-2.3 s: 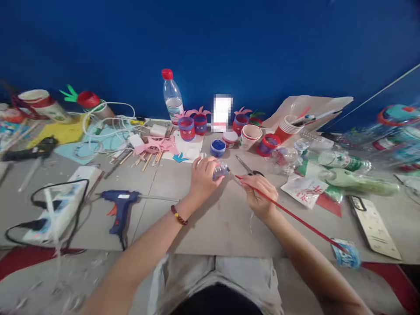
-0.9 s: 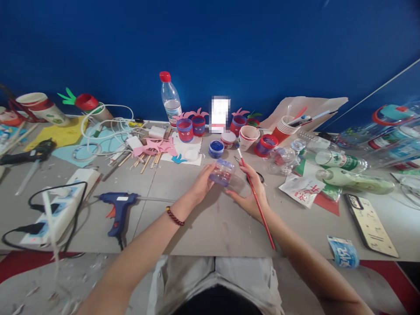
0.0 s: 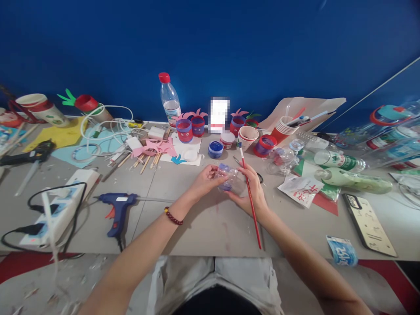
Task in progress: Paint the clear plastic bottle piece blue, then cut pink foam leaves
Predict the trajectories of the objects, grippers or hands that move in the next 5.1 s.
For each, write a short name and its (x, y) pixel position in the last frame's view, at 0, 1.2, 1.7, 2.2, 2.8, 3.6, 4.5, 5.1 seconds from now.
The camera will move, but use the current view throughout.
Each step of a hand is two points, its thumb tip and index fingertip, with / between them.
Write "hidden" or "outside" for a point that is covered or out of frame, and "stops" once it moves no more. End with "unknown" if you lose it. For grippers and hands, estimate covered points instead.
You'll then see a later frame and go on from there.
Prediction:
clear plastic bottle piece: (228, 178) (218, 165) (218, 164) (214, 168) (219, 170) stops
long red paintbrush: (251, 198) (278, 168) (245, 166) (250, 138) (259, 114) (239, 128) (241, 125) (242, 128)
left hand: (230, 176)/(221, 171) (215, 163)/(217, 164) (215, 162)/(218, 160) (222, 168)/(215, 162) (223, 177)/(215, 162) (224, 180)/(219, 164) stops
right hand: (226, 191)/(238, 169) (247, 144)/(239, 138) (219, 166)/(222, 142) (238, 139)/(230, 133) (226, 128)/(227, 133) (221, 139)/(220, 145) (222, 138)/(222, 145) (223, 136)/(221, 142)

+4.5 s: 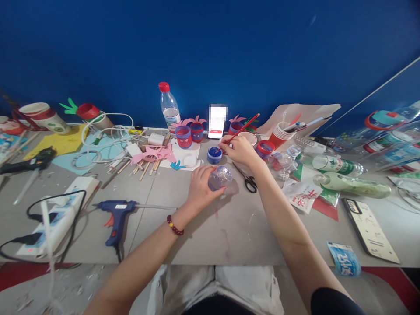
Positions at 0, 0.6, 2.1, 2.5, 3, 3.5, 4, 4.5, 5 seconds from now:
long red paintbrush: (239, 131) (241, 134) (236, 135) (238, 130) (238, 132) (240, 131) (244, 126) (293, 142) (277, 213)
right hand: (220, 144)/(221, 151) (221, 142)/(220, 148) (220, 142)/(219, 148) (219, 142)/(219, 149) (219, 141)/(218, 147) (220, 140)/(219, 147) (222, 140)/(223, 148) (243, 135)/(237, 137) (247, 187)/(239, 185)

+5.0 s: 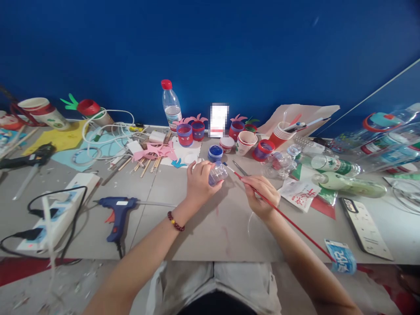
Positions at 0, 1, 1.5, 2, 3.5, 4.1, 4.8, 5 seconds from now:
long red paintbrush: (277, 210) (274, 216) (276, 217) (278, 218) (278, 217) (279, 218) stops
right hand: (248, 185)/(240, 183) (242, 189)/(236, 187) (243, 190)/(237, 189) (244, 190)/(237, 190) (245, 188)/(237, 187) (246, 189)/(239, 188) (244, 190)/(238, 189) (245, 191)/(237, 192)

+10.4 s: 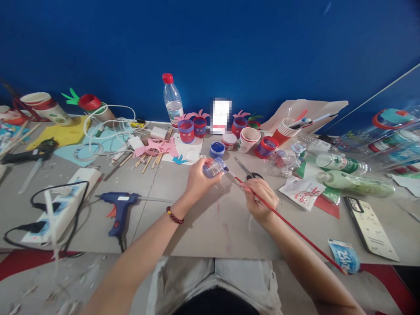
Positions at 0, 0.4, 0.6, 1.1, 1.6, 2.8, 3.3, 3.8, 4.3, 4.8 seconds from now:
long red paintbrush: (283, 220) (279, 218) (283, 219) (276, 217) (278, 220) (269, 216) (278, 220) (271, 217) (277, 218) (275, 217)

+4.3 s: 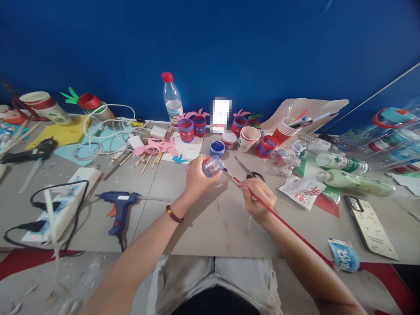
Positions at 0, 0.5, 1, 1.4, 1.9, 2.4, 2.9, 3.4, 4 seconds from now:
long red paintbrush: (277, 217) (275, 216) (279, 220) (280, 216) (280, 216) (272, 216) (267, 214) (264, 215) (269, 219)

